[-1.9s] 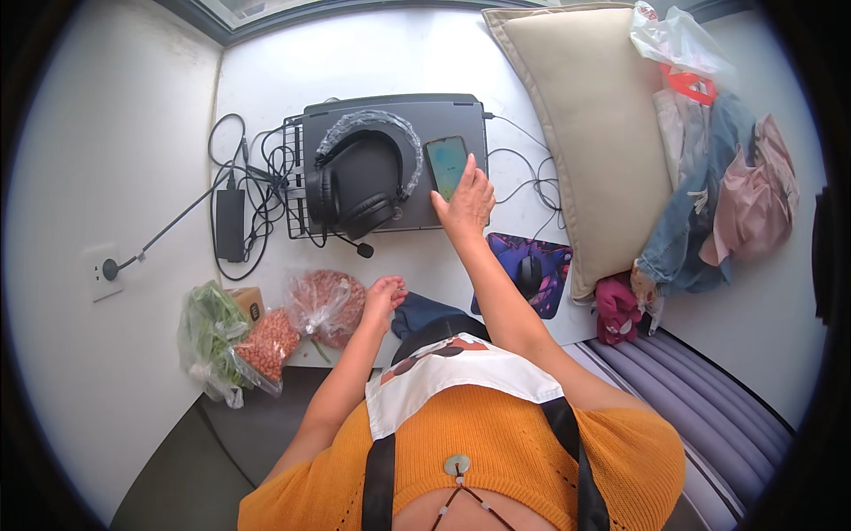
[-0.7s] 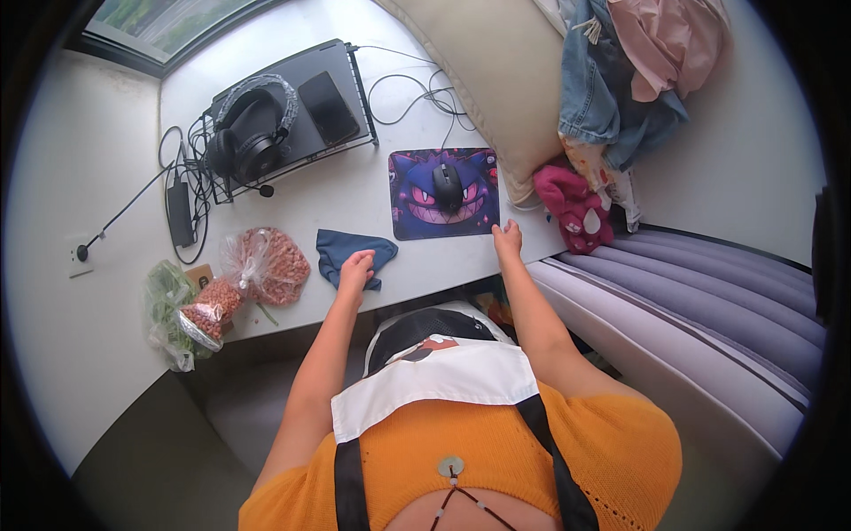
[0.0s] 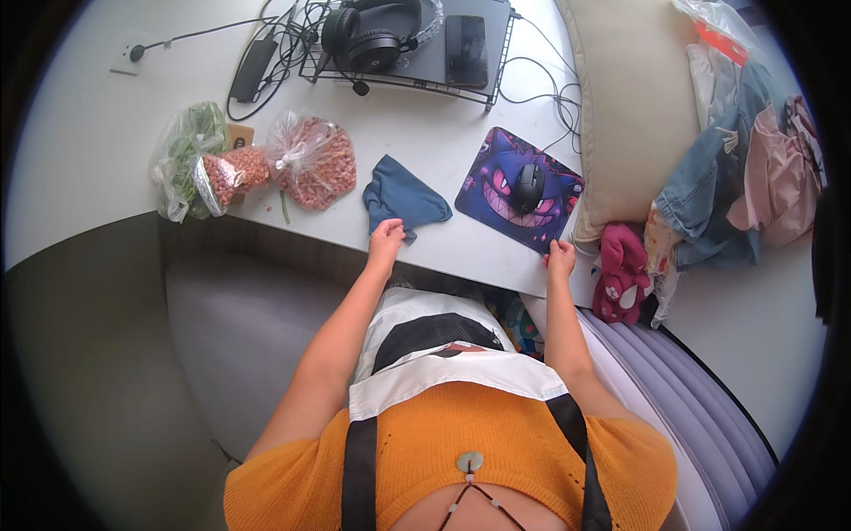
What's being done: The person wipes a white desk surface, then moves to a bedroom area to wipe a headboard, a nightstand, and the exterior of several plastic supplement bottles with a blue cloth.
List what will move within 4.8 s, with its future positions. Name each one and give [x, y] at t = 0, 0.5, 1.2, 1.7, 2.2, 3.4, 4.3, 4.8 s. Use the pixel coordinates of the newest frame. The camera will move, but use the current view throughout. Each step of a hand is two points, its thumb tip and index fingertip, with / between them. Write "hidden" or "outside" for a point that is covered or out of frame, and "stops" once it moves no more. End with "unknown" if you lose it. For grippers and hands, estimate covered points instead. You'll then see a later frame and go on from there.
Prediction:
blue cloth: [403, 196] [403, 196] [528, 269] [548, 278] [578, 282] [591, 279] stops
small blue scrap: hidden hidden hidden hidden hidden [593, 270] [578, 261] [523, 241]
left hand: [399, 226]/[401, 220] [350, 237]/[352, 230] [359, 250]/[365, 245] [397, 255]/[402, 253] [498, 254]/[502, 252] [490, 263]/[494, 260] [502, 251]/[506, 250] [507, 223]/[515, 227]
right hand: [552, 240]/[557, 242] [411, 222]/[413, 192] [503, 272]/[516, 253] [521, 275]/[545, 260] [536, 280]/[554, 265] [609, 274]/[611, 270] [576, 262]/[578, 260] [527, 248]/[529, 243]

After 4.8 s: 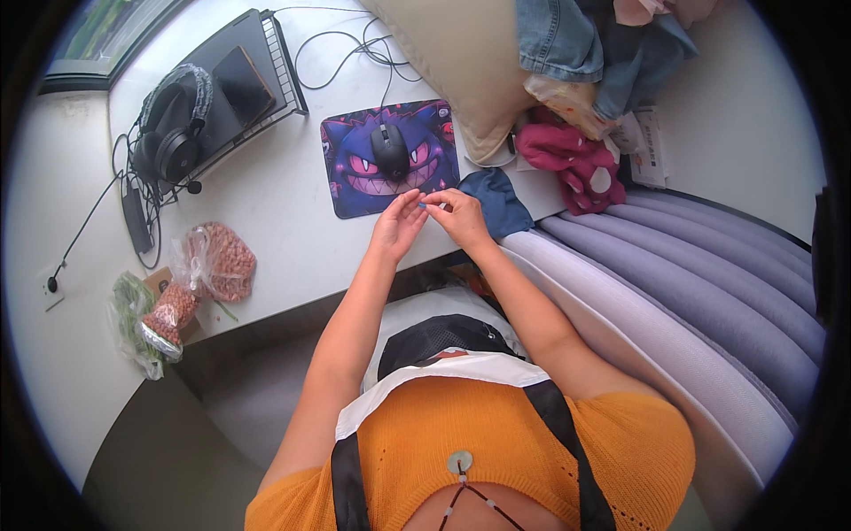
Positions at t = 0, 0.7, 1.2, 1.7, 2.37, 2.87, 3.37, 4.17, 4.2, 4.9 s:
blue cloth: [496, 200] [496, 200] [496, 200] [496, 200] [496, 200] [496, 200] [496, 200] [496, 200] [496, 200] [523, 163]
smartwatch with white band: [497, 153] [497, 153] [497, 153] [496, 151] [512, 179] [471, 142] [427, 130] stops
small blue scrap: [422, 203] [435, 203] [406, 218] hidden hidden hidden hidden hidden hidden hidden
left hand: [400, 195]/[414, 192] [415, 193]/[426, 189] [409, 198]/[413, 194] [405, 217]/[414, 215] [403, 224]/[410, 222] [389, 228]/[396, 225] [380, 235]/[386, 231] [390, 233]/[396, 228] [391, 234]/[397, 229] [393, 242]/[399, 238]
right hand: [429, 207]/[429, 201] [441, 204]/[443, 198] [497, 176]/[505, 171] [506, 155]/[521, 156] [515, 183]/[526, 184] [471, 142]/[485, 130] [440, 143]/[447, 135] [510, 187]/[517, 166] [501, 195]/[509, 171] [485, 157]/[498, 134]

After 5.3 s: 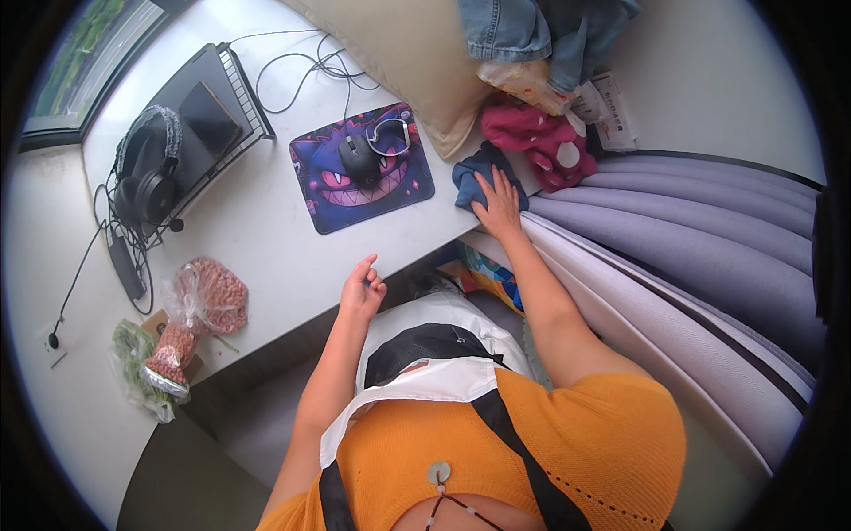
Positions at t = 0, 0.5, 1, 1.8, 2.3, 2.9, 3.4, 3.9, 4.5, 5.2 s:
blue cloth: [487, 179] [472, 195] [343, 247] [381, 249] [282, 213] [259, 214] [363, 264] [391, 247] [352, 176] [300, 93]
left hand: [366, 259]/[374, 255] [323, 302]/[331, 297] [292, 338]/[298, 331] [293, 328]/[300, 323] [272, 316]/[277, 309] [287, 324]/[290, 318] [293, 313]/[298, 306] [308, 281]/[316, 274] [296, 243]/[302, 234] [305, 228]/[309, 229]
right hand: [475, 203]/[480, 171] [456, 208]/[472, 184] [345, 270]/[336, 244] [377, 270]/[381, 238] [287, 230]/[270, 211] [267, 231]/[244, 220] [379, 275]/[358, 259] [404, 264]/[378, 250] [363, 161]/[354, 143] [441, 146]/[439, 135]

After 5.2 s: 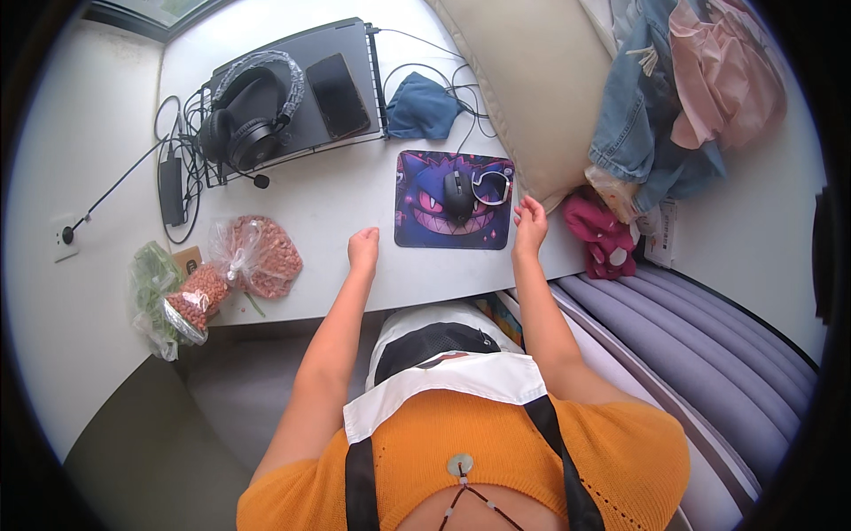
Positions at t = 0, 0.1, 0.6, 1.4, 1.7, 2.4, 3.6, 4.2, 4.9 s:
blue cloth: [422, 108] [422, 108] [422, 108] [422, 108] [422, 108] [422, 108] [436, 86] [505, 128] [517, 157]
purple cartoon mouse pad: [453, 200] [453, 200] [454, 201] [459, 230] [463, 248] stops
black computer mouse: [457, 195] [457, 195] [458, 195] [462, 226] [466, 238] stops
smartwatch with white band: [492, 187] [492, 187] [492, 189] [493, 211] [499, 227] hidden hidden [497, 231] [497, 231]
black mouse cable: [461, 96] [461, 96] [461, 96] [461, 96] [461, 96] [461, 96] [461, 96] [461, 96] [441, 108]
left hand: [375, 228]/[376, 230] [384, 232]/[382, 235] [405, 236]/[396, 243] [408, 268]/[400, 276] [415, 286]/[409, 292] [378, 241]/[387, 244] [368, 213]/[377, 216] [407, 187]/[410, 188] [456, 126]/[460, 101]
right hand: [522, 207]/[522, 196] [528, 240]/[531, 233] [494, 232]/[501, 241] [508, 252]/[515, 260] [511, 266]/[516, 272] [422, 133]/[421, 103] [433, 107]/[416, 89] [513, 148]/[513, 120] [536, 187]/[527, 162]

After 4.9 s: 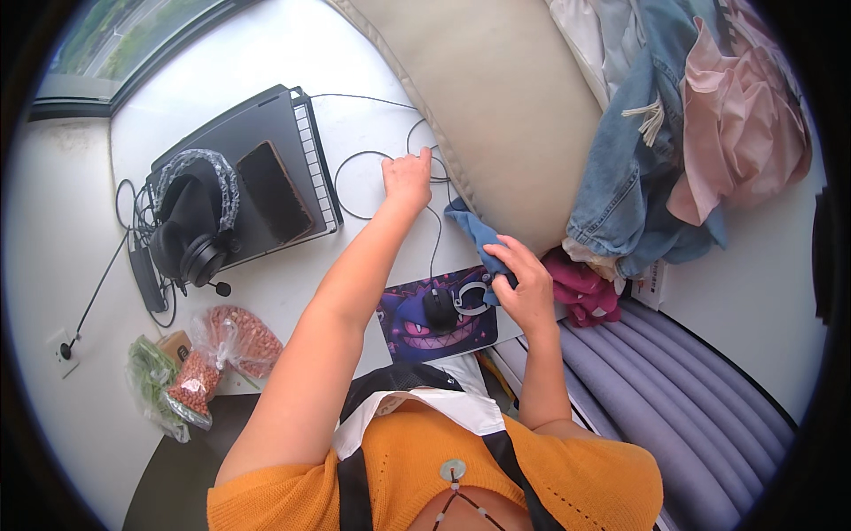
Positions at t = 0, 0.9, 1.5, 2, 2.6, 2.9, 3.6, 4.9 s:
blue cloth: [481, 243] [506, 242] [401, 178] [394, 197] [358, 42] [339, 78] [388, 196] [367, 323]
black mouse cable: [396, 173] [368, 261] [325, 298] [334, 269] [365, 251] [363, 253] [342, 284] [348, 300]
left hand: [416, 184]/[419, 154] [350, 279]/[343, 282] [315, 314]/[309, 314] [341, 293]/[334, 296] [368, 274]/[363, 270] [367, 277]/[363, 273] [355, 310]/[349, 308] [315, 365]/[321, 358]
right hand: [504, 275]/[493, 248] [527, 259]/[520, 227] [398, 223]/[388, 192] [409, 255]/[394, 230] [354, 76]/[354, 50] [348, 125]/[331, 104] [403, 250]/[379, 227] [383, 333]/[360, 306]

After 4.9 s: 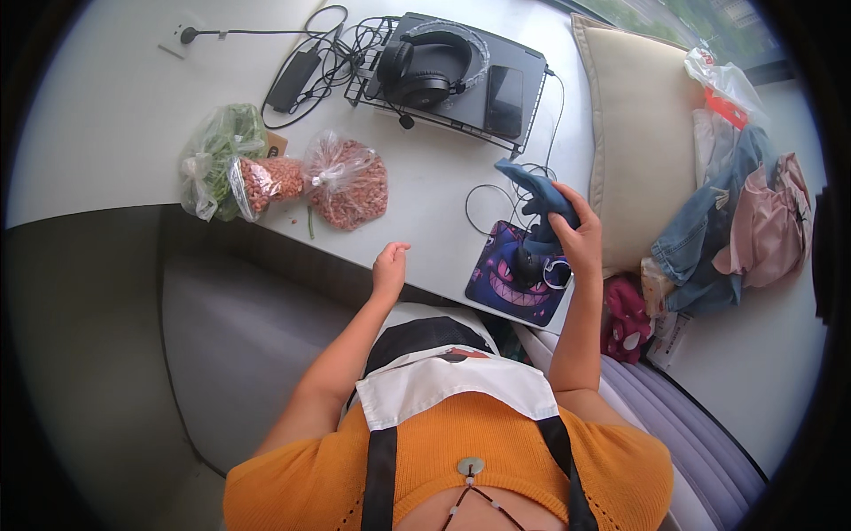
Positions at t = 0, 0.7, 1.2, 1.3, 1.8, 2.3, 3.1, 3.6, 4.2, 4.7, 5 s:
blue cloth: [543, 206] [435, 151] [426, 244] [419, 249] [396, 262] [359, 290] [130, 244] [107, 244] [82, 290] [83, 321] [89, 343]
small blue scrap: hidden hidden hidden hidden [299, 245] [315, 218] hidden hidden hidden hidden hidden
left hand: [400, 249]/[407, 248] [325, 241]/[333, 241] [318, 243]/[327, 240] [314, 251]/[321, 247] [283, 228]/[303, 224] [290, 224]/[298, 223] [137, 273]/[141, 261] [100, 265]/[104, 257] [93, 312]/[95, 307] [88, 342]/[90, 340] [92, 356]/[94, 356]
right hand: [555, 215]/[555, 187] [435, 176]/[428, 141] [431, 274]/[423, 243] [425, 278]/[413, 248] [406, 277]/[409, 256] [359, 298]/[364, 274] [111, 233]/[113, 242] [103, 223]/[111, 223] [72, 289]/[73, 290] [78, 310]/[79, 316] [85, 337]/[86, 338]

